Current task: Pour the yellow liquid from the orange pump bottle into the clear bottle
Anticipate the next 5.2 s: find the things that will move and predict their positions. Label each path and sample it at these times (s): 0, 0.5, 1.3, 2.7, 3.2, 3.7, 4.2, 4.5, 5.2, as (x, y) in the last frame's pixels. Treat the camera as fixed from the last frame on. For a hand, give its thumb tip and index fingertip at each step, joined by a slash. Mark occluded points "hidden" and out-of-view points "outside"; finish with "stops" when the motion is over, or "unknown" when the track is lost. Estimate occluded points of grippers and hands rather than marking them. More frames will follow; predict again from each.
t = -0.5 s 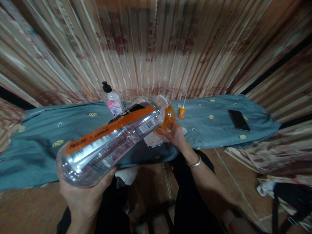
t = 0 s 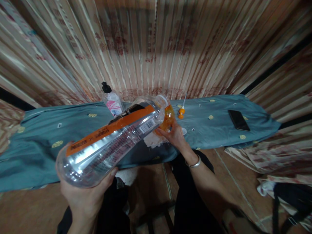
large clear bottle with orange and silver label: (116, 140) (117, 141) (121, 141) (121, 123) (121, 129) (120, 134) (118, 138) (119, 138) (119, 141)

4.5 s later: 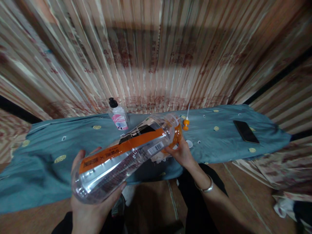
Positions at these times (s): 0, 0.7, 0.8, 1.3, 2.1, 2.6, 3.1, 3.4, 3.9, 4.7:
left hand: (123, 177)/(83, 148) (121, 178)/(83, 153) (121, 179)/(81, 153) (119, 183)/(78, 156) (118, 182)/(76, 155) (121, 182)/(78, 154) (122, 182)/(77, 153) (119, 182)/(76, 155) (120, 181)/(79, 153) (121, 181)/(81, 153)

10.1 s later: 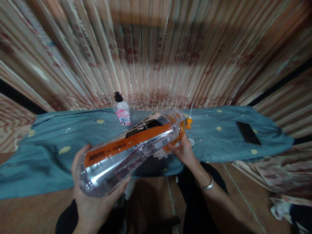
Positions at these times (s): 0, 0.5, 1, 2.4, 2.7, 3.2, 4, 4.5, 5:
left hand: (130, 171)/(87, 143) (129, 169)/(87, 143) (130, 170)/(86, 143) (123, 169)/(85, 145) (126, 170)/(86, 144) (131, 168)/(90, 143) (130, 167)/(90, 143) (128, 166)/(90, 142) (131, 169)/(87, 142)
right hand: (164, 141)/(174, 126) (163, 141)/(173, 125) (162, 139)/(173, 124) (160, 139)/(170, 118) stops

